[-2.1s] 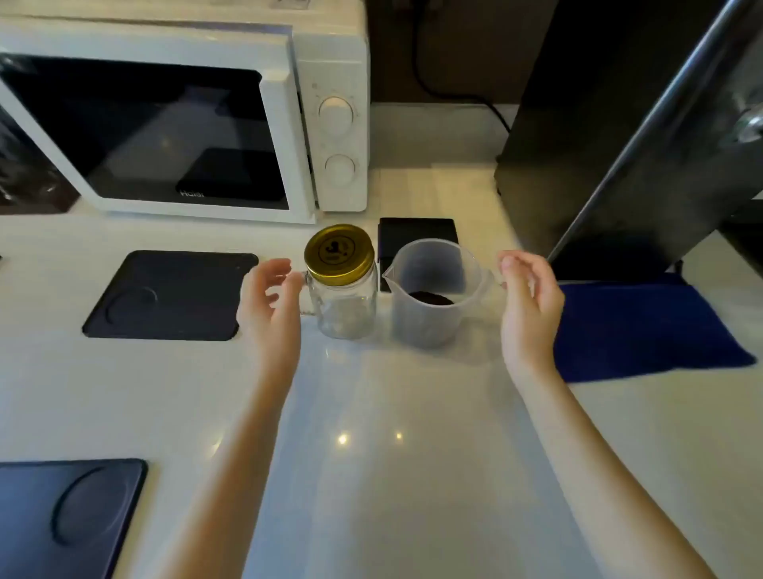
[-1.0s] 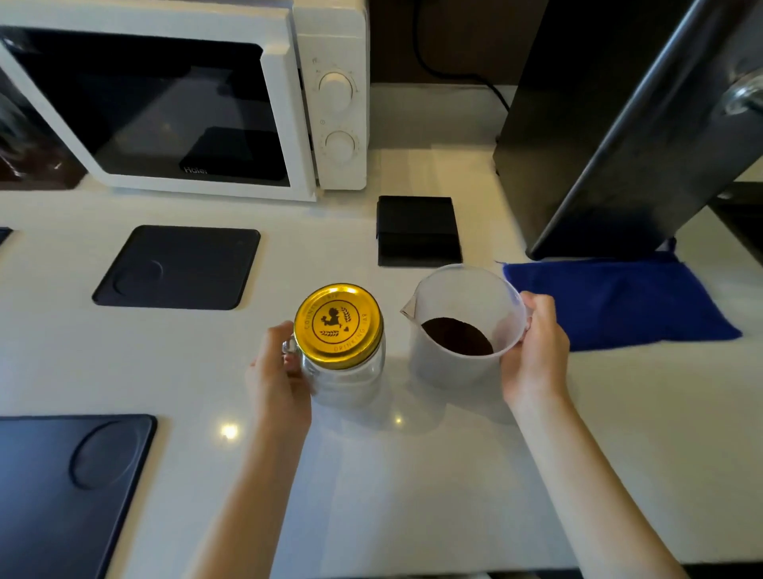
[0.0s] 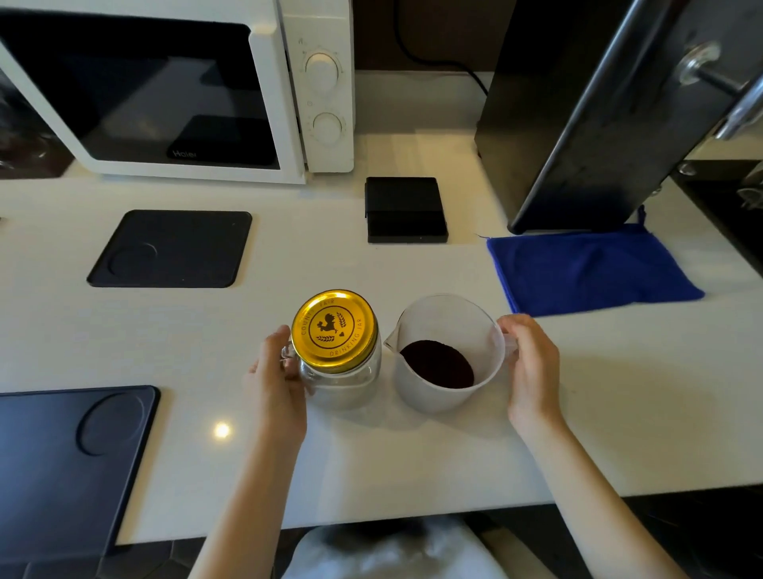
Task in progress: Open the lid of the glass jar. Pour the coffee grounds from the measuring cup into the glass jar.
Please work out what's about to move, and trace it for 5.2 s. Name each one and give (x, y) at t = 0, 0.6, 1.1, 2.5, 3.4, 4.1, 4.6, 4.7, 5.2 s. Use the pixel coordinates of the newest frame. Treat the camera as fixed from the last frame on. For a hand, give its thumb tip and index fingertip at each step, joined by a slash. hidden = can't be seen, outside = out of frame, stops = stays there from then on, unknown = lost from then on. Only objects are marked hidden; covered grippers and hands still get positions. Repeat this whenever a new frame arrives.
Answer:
glass jar with handle: (339, 368) (334, 366) (340, 357) (340, 355) (339, 356) (350, 352) (378, 329) (383, 323) (387, 320)
gold metal jar lid: (334, 328) (330, 329) (372, 251) (387, 294) (387, 294) (387, 294) hidden hidden hidden
translucent plastic measuring cup: (445, 353) (434, 359) (434, 359) (447, 351) (445, 351) (464, 299) (456, 245) (448, 241) (426, 234)
left hand: (286, 327)/(299, 351) (361, 400)/(285, 321) (363, 396)/(294, 328) (370, 405)/(302, 328) (368, 410)/(301, 332) (294, 315)/(286, 353) (350, 278)/(331, 334) (359, 274)/(337, 327) (370, 274)/(344, 324)
right hand: (502, 323)/(501, 338) (316, 372)/(311, 289) (360, 281)/(352, 225) (501, 323)/(483, 338) (475, 294)/(501, 320) (515, 255)/(531, 286) (471, 175)/(486, 204) (456, 175)/(475, 195) (421, 175)/(441, 192)

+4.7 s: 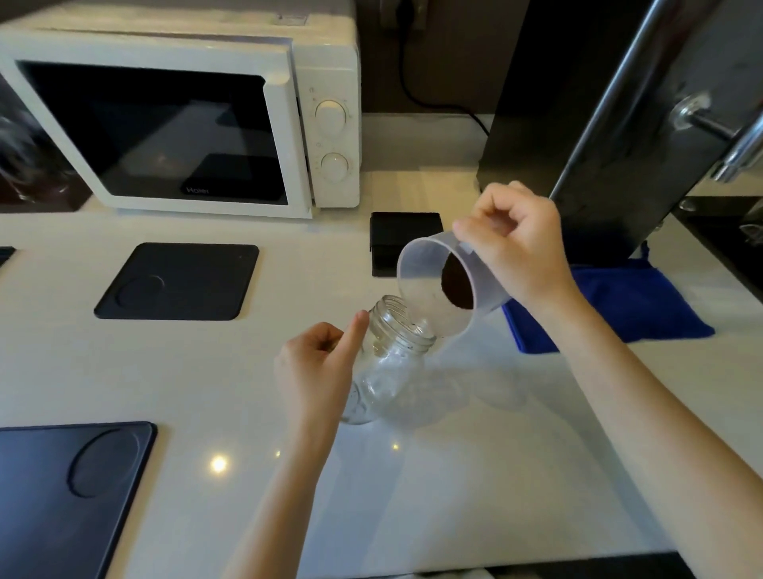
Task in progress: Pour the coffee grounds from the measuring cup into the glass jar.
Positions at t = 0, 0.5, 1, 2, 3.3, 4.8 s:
translucent plastic measuring cup: (451, 284) (432, 279) (429, 272) (430, 267) (427, 269) (422, 267)
left hand: (362, 311)/(339, 364) (372, 311)/(346, 361) (374, 311)/(354, 361) (374, 310)/(359, 360) stops
right hand: (458, 216)/(477, 235) (423, 216)/(443, 232) (419, 212)/(437, 229) (410, 210)/(431, 223) (405, 213)/(427, 226) (394, 221)/(418, 232)

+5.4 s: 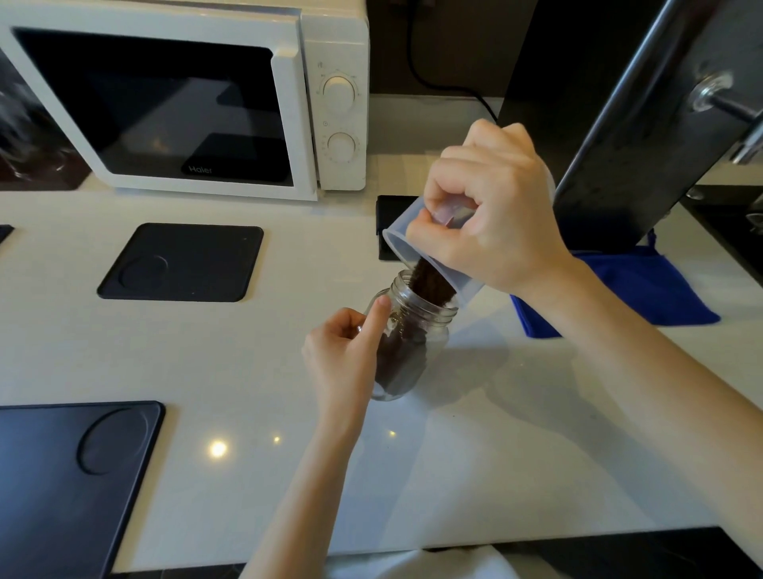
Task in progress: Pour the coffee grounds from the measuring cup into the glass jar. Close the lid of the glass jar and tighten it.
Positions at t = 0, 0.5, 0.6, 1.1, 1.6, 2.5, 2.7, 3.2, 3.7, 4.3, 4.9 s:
glass jar with handle: (409, 337) (408, 338) (408, 338) (407, 336) (408, 338) (401, 340) (396, 339) (360, 353) stops
gold metal jar lid: hidden hidden hidden hidden hidden hidden hidden (399, 308) (399, 308) (399, 308) (399, 276)
translucent plastic measuring cup: (444, 241) (443, 242) (443, 242) (443, 238) (450, 234) (455, 253) (473, 256) (466, 343) (453, 349) (462, 353) (462, 353)
left hand: (387, 296)/(374, 346) (387, 298)/(373, 349) (387, 297)/(374, 349) (384, 297)/(370, 350) (387, 296)/(372, 347) (371, 303)/(357, 355) (357, 302)/(343, 353) (315, 344)/(304, 368) (313, 343)/(302, 364) (313, 408)/(288, 360) (327, 407)/(305, 362)
right hand: (415, 196)/(441, 211) (413, 201)/(439, 217) (415, 202)/(442, 218) (409, 203)/(434, 221) (409, 214)/(431, 231) (464, 192)/(479, 212) (517, 219)/(520, 236) (504, 309)/(507, 316) (494, 315)/(502, 334) (432, 311)/(407, 274) (403, 302)/(387, 255)

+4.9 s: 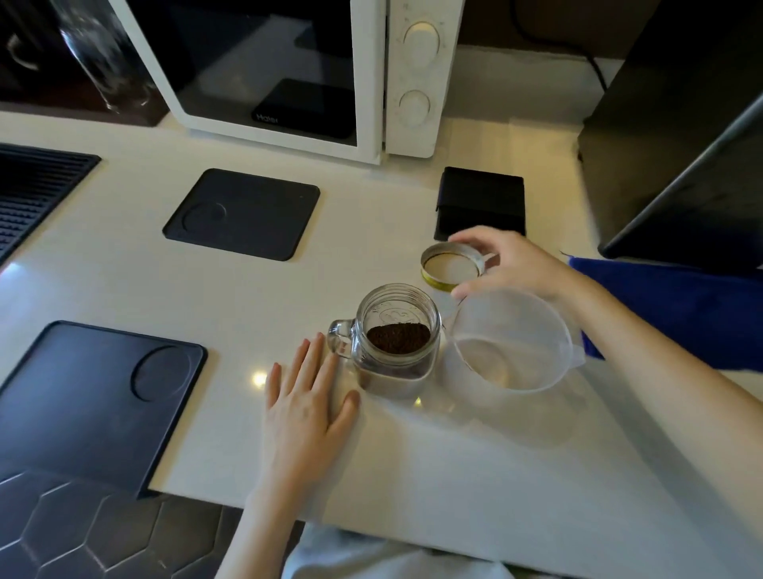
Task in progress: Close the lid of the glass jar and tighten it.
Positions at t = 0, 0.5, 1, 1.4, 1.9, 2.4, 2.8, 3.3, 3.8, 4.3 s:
glass jar with handle: (396, 341) (395, 340) (399, 344) (396, 349) (395, 349) (396, 348) (389, 353) (392, 297) (413, 231) (414, 230)
gold metal jar lid: (452, 265) (443, 267) (394, 312) (389, 323) (388, 324) (395, 324) (395, 322) (400, 260) (420, 185) (422, 184)
left hand: (353, 388)/(339, 336) (400, 396)/(357, 296) (400, 388)/(358, 310) (401, 384)/(359, 310) (399, 386)/(359, 309) (401, 385)/(359, 310) (403, 392)/(361, 324) (403, 323)/(370, 268) (414, 245)/(392, 199) (397, 272)/(370, 239)
right hand: (451, 293)/(443, 238) (434, 308)/(410, 226) (398, 357)/(358, 271) (369, 374)/(362, 278) (348, 354)/(403, 290) (386, 376)/(361, 262) (366, 366)/(387, 286) (369, 295)/(394, 233) (395, 210)/(419, 158) (484, 212)/(481, 192)

